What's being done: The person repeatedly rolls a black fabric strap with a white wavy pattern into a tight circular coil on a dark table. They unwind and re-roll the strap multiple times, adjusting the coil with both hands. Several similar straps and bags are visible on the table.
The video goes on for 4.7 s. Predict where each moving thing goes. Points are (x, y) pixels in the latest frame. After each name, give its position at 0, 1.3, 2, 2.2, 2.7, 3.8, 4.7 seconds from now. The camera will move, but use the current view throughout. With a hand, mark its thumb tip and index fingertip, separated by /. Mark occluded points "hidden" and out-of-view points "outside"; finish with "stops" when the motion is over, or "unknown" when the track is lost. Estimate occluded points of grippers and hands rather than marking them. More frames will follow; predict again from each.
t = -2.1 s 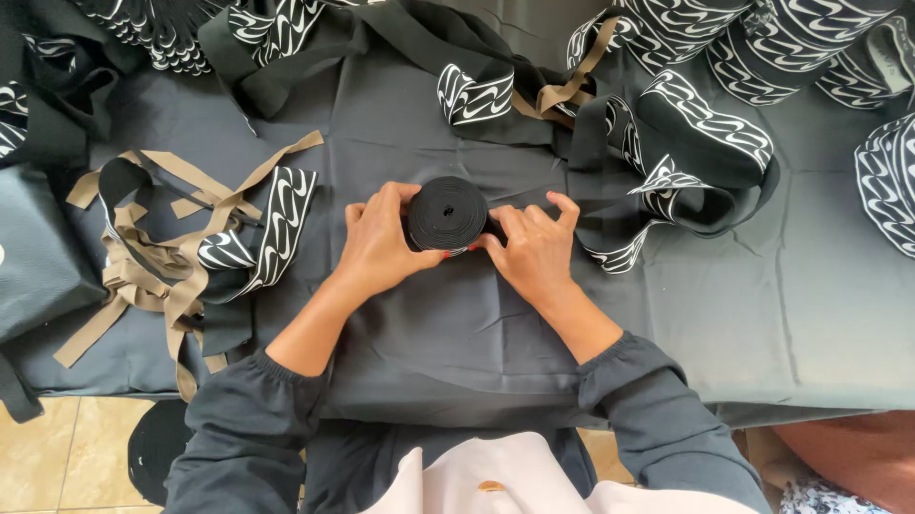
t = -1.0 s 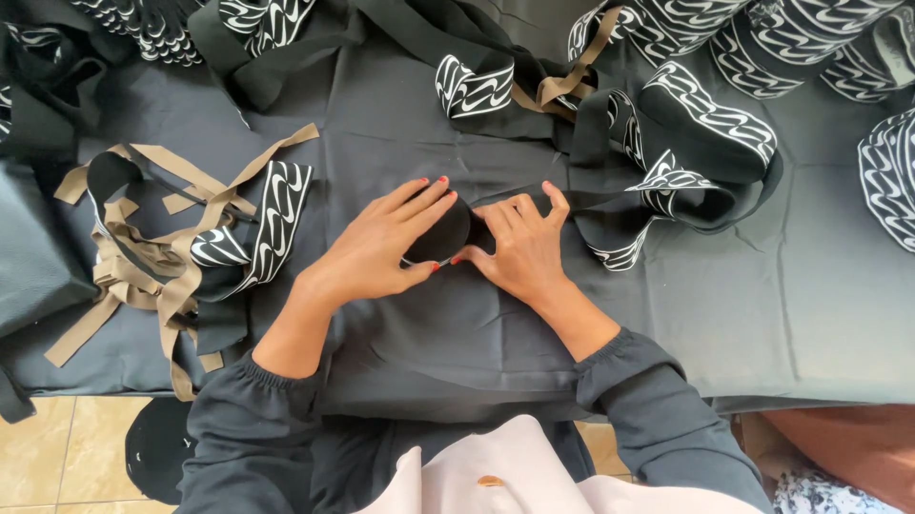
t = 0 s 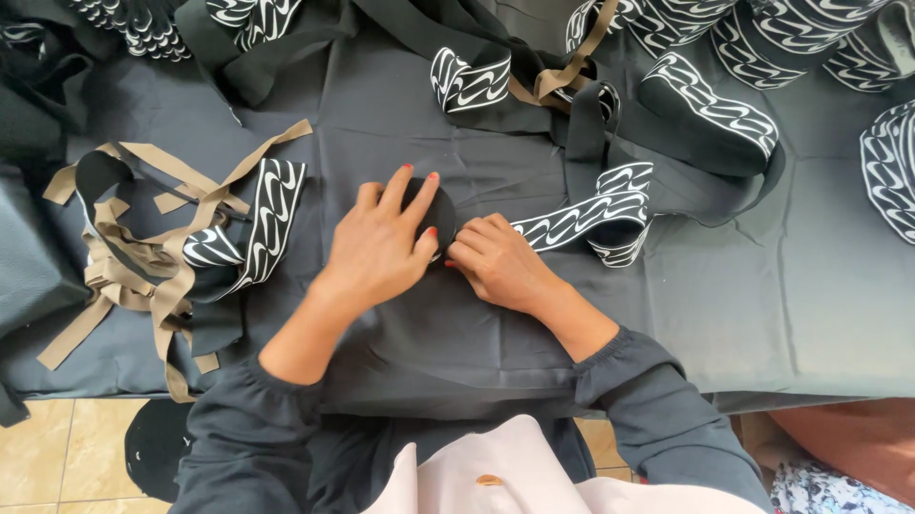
left hand: (430, 235)/(431, 182) (459, 257)/(471, 195) (430, 230)/(431, 169) (398, 256)/(421, 184) (430, 263)/(431, 189) (460, 240)/(445, 182) (436, 256)/(426, 188)
right hand: (446, 256)/(457, 257) (471, 236)/(471, 226) (444, 252)/(466, 240) (445, 253)/(466, 238) (467, 234)/(467, 213) (465, 243)/(476, 218) (455, 240)/(472, 225)

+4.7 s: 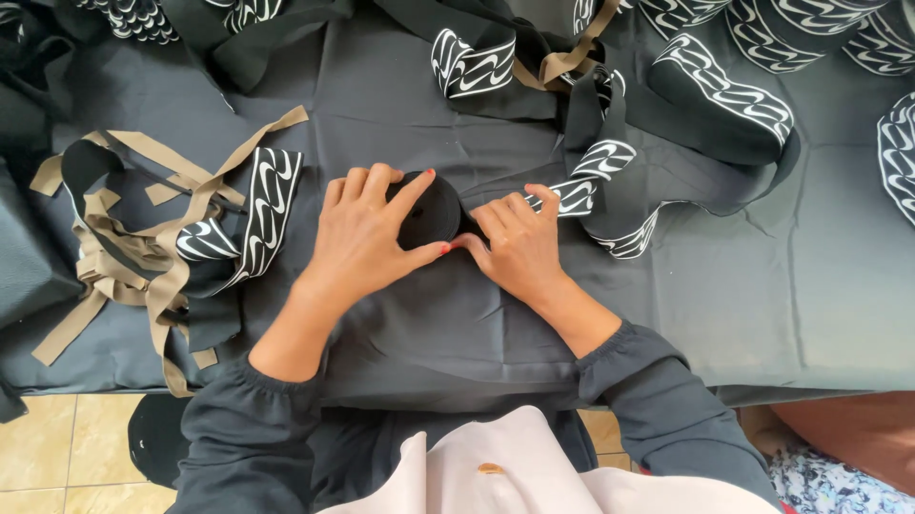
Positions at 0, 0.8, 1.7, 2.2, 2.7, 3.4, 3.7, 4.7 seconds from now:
coiled black strap with white wavy pattern: (422, 213) (417, 223) (421, 209) (482, 267) (481, 239) (483, 212) (466, 228) (431, 230)
left hand: (439, 251)/(428, 181) (433, 269)/(448, 199) (442, 256)/(464, 223) (476, 291)/(518, 302) (484, 284)/(525, 312) (408, 191)/(457, 204) (423, 207)/(453, 203) (421, 278)/(446, 181)
right hand: (458, 234)/(476, 219) (471, 221)/(473, 194) (541, 189)/(547, 159) (530, 276)/(466, 200) (522, 284)/(469, 175) (470, 250)/(498, 206) (467, 252)/(453, 252) (655, 138)/(615, 135)

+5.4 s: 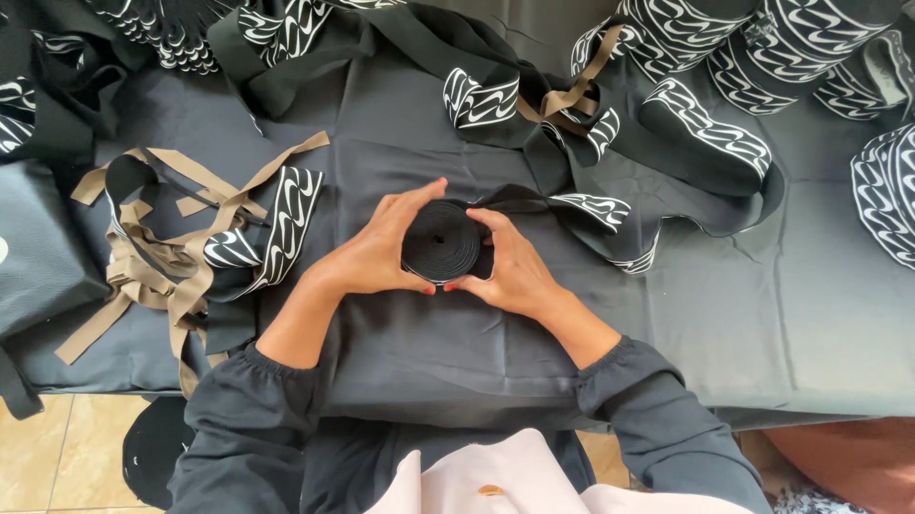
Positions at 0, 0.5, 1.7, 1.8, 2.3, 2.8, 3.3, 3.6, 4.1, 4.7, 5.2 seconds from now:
coiled black strap with white wavy pattern: (440, 241) (436, 242) (441, 238) (442, 240) (428, 204) (425, 225) (424, 248) (425, 211) (431, 212) (336, 165) (422, 201)
left hand: (429, 303)/(440, 182) (437, 281)/(424, 171) (440, 279)/(453, 202) (440, 279)/(453, 201) (448, 222)/(413, 166) (387, 255)/(391, 174) (409, 297)/(435, 199) (433, 256)/(414, 161) (441, 253)/(417, 162) (375, 191)/(273, 120) (438, 238)/(407, 160)
right hand: (447, 286)/(470, 211) (434, 315)/(462, 208) (505, 254)/(506, 251) (500, 267)/(500, 259) (453, 266)/(462, 235) (445, 266)/(469, 219) (453, 268)/(462, 224) (471, 235)/(475, 228) (462, 240)/(473, 196) (563, 193)/(557, 185) (618, 223)/(650, 158)

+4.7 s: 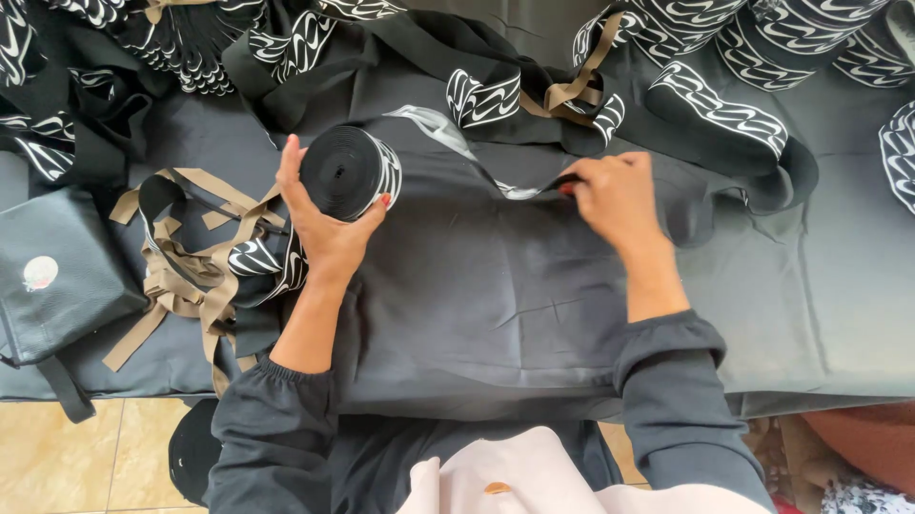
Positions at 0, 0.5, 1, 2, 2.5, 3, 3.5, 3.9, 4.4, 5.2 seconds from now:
coiled black strap with white wavy pattern: (349, 174) (431, 205) (432, 208) (452, 215) (454, 216) (451, 211) (453, 223) (455, 214) (451, 229) (457, 211)
left hand: (386, 197)/(287, 136) (449, 239)/(415, 165) (450, 244)/(416, 163) (480, 266)/(442, 161) (452, 257)/(440, 160) (428, 259)/(422, 155) (438, 271)/(436, 180) (456, 264)/(433, 179) (442, 280)/(441, 187) (463, 271)/(432, 174)
right hand: (573, 188)/(566, 181) (629, 214)/(659, 147) (478, 178)/(464, 165) (479, 244)/(493, 212) (480, 240)/(496, 213) (469, 251)/(495, 215) (475, 253)/(490, 210) (466, 265)/(489, 200) (467, 269)/(483, 206) (473, 241)/(497, 200)

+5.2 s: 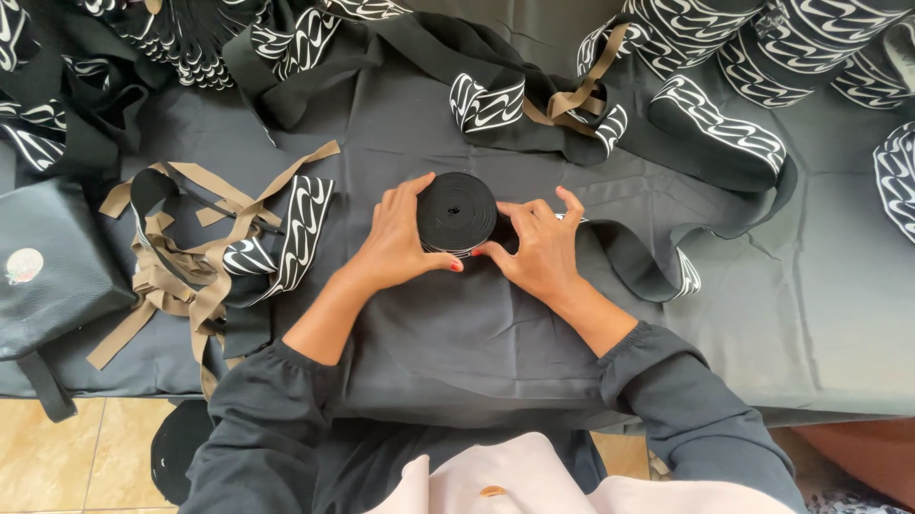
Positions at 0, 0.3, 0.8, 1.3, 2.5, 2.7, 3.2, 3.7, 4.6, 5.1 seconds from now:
coiled black strap with white wavy pattern: (456, 214) (451, 216) (455, 210) (449, 226) (442, 219) (453, 225) (444, 230) (447, 227) (446, 223) (450, 214)
left hand: (461, 275)/(432, 177) (437, 260)/(433, 177) (458, 264)/(426, 163) (434, 277)/(421, 178) (440, 270)/(424, 161) (457, 287)/(436, 182) (421, 277)/(428, 191) (441, 276)/(436, 179) stops
right hand: (471, 245)/(497, 205) (476, 238)/(502, 208) (477, 239)/(504, 214) (484, 236)/(493, 205) (469, 254)/(492, 221) (464, 274)/(490, 215) (467, 258)/(490, 214) (468, 255)/(495, 235) (474, 248)/(497, 222) (475, 246)/(499, 223)

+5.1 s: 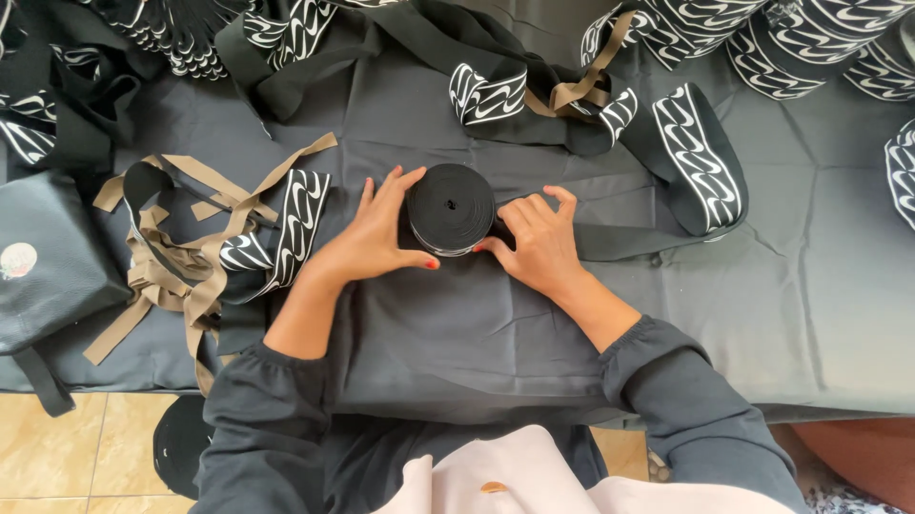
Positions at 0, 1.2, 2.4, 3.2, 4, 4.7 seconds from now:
left hand: (440, 274)/(426, 172) (485, 277)/(469, 185) (468, 201)/(457, 153) (477, 238)/(469, 188) (436, 264)/(466, 188) (465, 232)/(470, 171)
right hand: (475, 241)/(500, 217) (472, 258)/(493, 200) (471, 255)/(487, 246) (481, 235)/(495, 227) (473, 245)/(489, 243) (477, 241)/(485, 235)

